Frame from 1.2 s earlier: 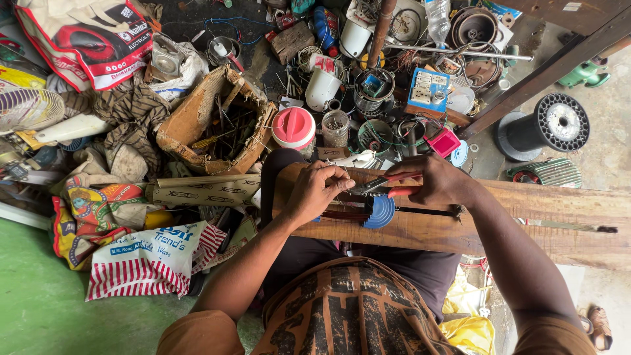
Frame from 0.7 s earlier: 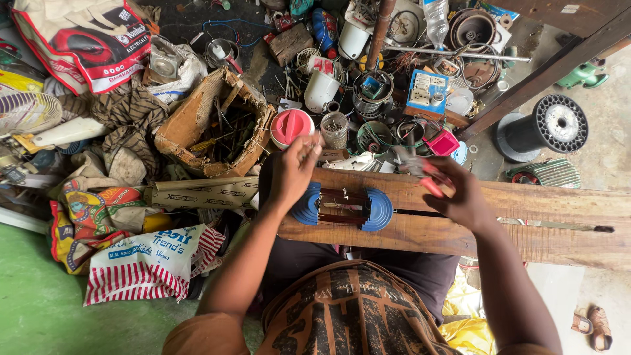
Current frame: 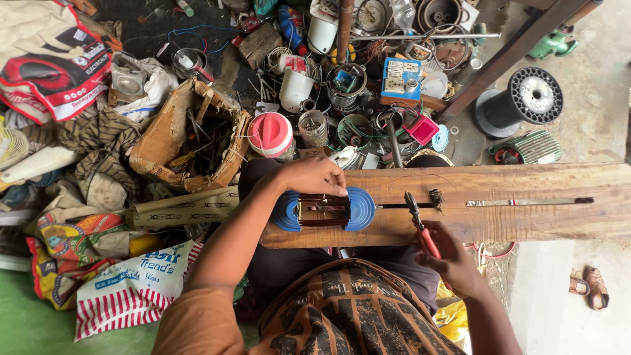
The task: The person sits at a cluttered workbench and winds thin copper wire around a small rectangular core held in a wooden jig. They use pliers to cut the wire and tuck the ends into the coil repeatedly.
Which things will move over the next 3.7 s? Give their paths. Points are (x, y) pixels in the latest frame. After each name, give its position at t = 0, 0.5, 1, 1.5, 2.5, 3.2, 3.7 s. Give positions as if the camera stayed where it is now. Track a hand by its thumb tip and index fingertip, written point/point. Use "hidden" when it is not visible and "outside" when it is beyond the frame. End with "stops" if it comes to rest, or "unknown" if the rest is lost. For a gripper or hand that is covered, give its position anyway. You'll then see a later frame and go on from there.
red-handled pliers: (422, 229) (406, 233) (394, 204) (396, 197) (402, 194) stops
thin copper wire: (346, 194) (368, 192) (392, 166) (393, 166) (392, 161) stops
left hand: (345, 196)/(343, 188) (368, 195)/(369, 187) (395, 164)/(392, 158) (399, 164)/(397, 157) (396, 157)/(397, 154) stops
right hand: (418, 261)/(417, 227) (408, 266)/(406, 234) (394, 232)/(404, 197) (395, 222)/(403, 188) (400, 218)/(407, 191) stops

